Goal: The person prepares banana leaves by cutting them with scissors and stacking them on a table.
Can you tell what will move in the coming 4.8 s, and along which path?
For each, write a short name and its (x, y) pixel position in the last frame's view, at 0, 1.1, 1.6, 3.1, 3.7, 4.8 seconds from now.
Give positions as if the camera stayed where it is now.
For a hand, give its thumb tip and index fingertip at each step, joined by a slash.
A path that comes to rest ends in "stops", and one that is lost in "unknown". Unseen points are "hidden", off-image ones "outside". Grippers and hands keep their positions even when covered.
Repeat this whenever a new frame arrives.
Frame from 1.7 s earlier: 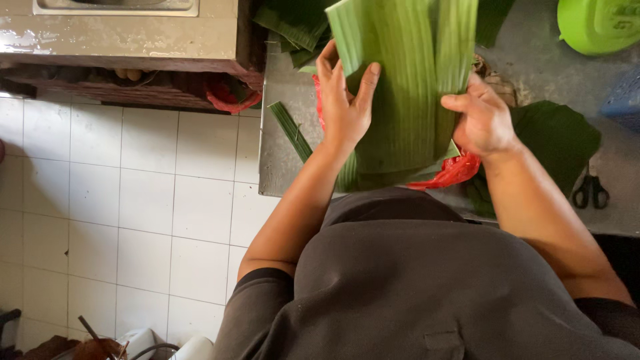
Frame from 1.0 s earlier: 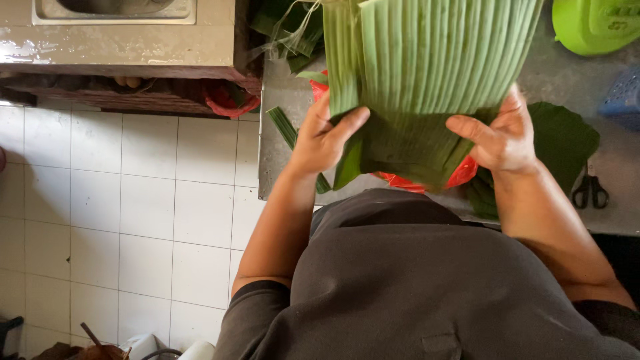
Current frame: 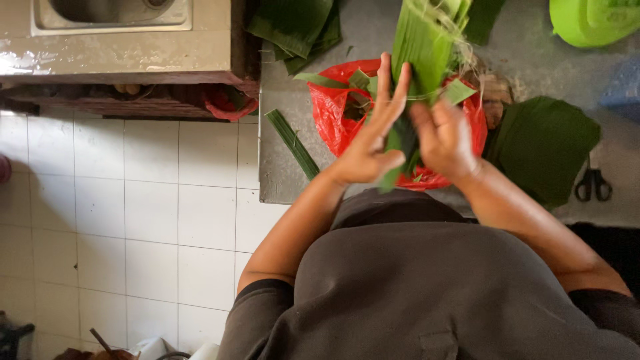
banana leaf sheets: (422, 70) (227, 76) (292, 124) (344, 159) (347, 170) (389, 75)
black-handled scissors: (592, 178) hidden (617, 165) (413, 146) (410, 152) (430, 71)
left hand: (409, 143)/(396, 71) (211, 62)/(183, 42) (297, 105)/(293, 89) (366, 137)/(363, 130) (374, 144)/(377, 135) (366, 78)/(353, 48)
right hand: (414, 102)/(409, 73) (578, 142)/(577, 141) (597, 140)/(599, 139) (416, 161)/(420, 154) (413, 162)/(417, 163) (391, 118)/(404, 75)

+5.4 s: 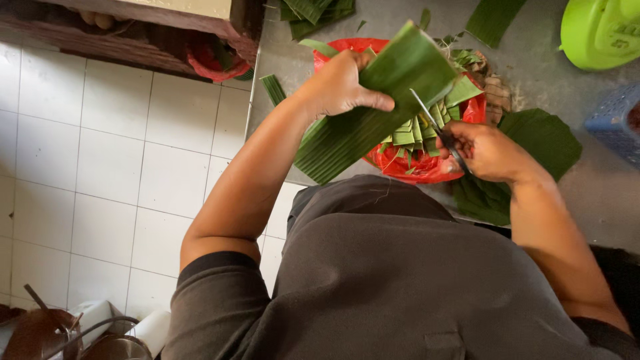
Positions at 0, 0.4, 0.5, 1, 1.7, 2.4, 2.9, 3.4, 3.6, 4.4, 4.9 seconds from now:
banana leaf sheets: (378, 105) (366, 120) (367, 128) (363, 138) (373, 111) (373, 124) (415, 105) (388, 116) (379, 114) (367, 129) (409, 121)
black-handled scissors: (440, 132) (432, 138) (424, 136) (416, 136) (437, 127) (427, 122) (499, 73) (454, 106) (439, 119) (422, 118) (492, 139)
left hand: (390, 105)/(390, 72) (384, 121)/(387, 89) (385, 128)/(392, 93) (383, 142)/(383, 112) (397, 86)/(385, 71) (403, 99)/(398, 83) (425, 171)/(451, 167) (390, 74)/(391, 64) (389, 76)/(389, 61) (390, 95)/(389, 80) (375, 86)/(409, 81)
right hand: (447, 159)/(441, 146) (446, 155)/(444, 151) (439, 160)/(440, 152) (418, 166)/(430, 156) (430, 160)/(428, 144) (439, 148)/(436, 151) (452, 121)/(449, 89) (429, 143)/(436, 117) (431, 155)/(435, 141) (425, 144)/(423, 149) (446, 166)/(446, 160)

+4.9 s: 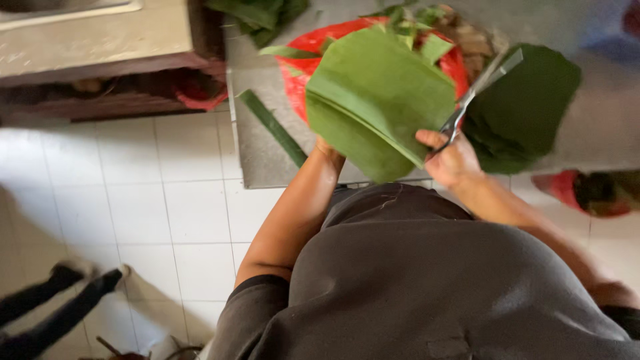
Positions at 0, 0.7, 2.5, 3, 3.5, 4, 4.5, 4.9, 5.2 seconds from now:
banana leaf sheets: (380, 102) (540, 79) (541, 88) stops
black-handled scissors: (468, 98) (498, 104) hidden hidden hidden (599, 65) stops
banana leaf sheets: (250, 12) (250, 12) (250, 12) outside outside outside (316, 11) outside outside
left hand: (331, 80)/(365, 64) (443, 293)/(510, 294) (246, 15)/(249, 15) outside outside (322, 67)/(336, 73) (220, 44)/(269, 49) outside (313, 45)/outside
right hand: (429, 138)/(427, 132) (516, 126)/(528, 109) unknown

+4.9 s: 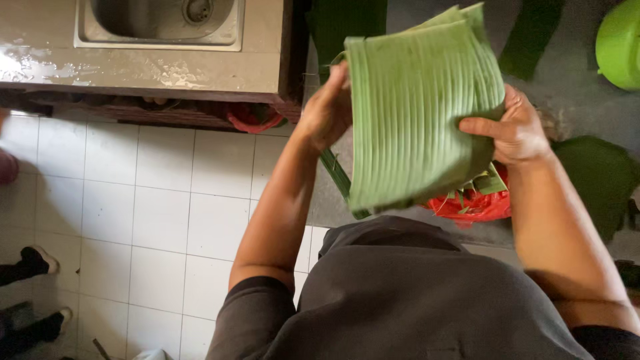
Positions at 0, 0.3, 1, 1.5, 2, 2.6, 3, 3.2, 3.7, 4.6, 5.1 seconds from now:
banana leaf sheets: (422, 115) (433, 106) (451, 104) (413, 129) (406, 143) (408, 139) (447, 121) (447, 122) (421, 100) (391, 125) (404, 128)
left hand: (345, 76)/(365, 50) (377, 115)/(369, 75) (372, 128)/(398, 97) (390, 133)/(395, 122) (384, 160)/(388, 147) (382, 159)/(387, 139) (392, 170)/(402, 143) (414, 141)/(420, 120) (369, 93)/(367, 79) (358, 120)/(353, 107) (365, 117)/(360, 85)
right hand: (464, 130)/(460, 97) (455, 134)/(461, 103) (484, 130)/(490, 90) (435, 151)/(445, 124) (423, 170)/(436, 140) (436, 149)/(448, 131) (469, 120)/(477, 88) (457, 122)/(468, 94) (503, 170)/(481, 120) (432, 160)/(432, 139) (430, 161)/(429, 139)

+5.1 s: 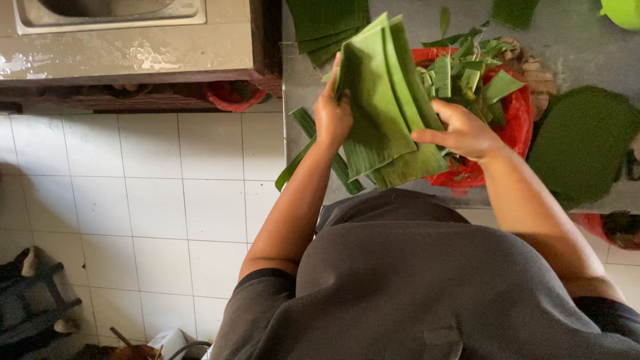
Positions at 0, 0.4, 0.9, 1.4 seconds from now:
banana leaf sheets: (385, 103) (395, 88) (403, 86) (411, 91)
left hand: (344, 95)/(335, 60) (367, 112)/(358, 92) (381, 141)/(378, 89) (399, 166)/(393, 103)
right hand: (414, 135)/(412, 112) (412, 108)/(422, 94) (404, 116)/(413, 89) (411, 112)/(425, 111)

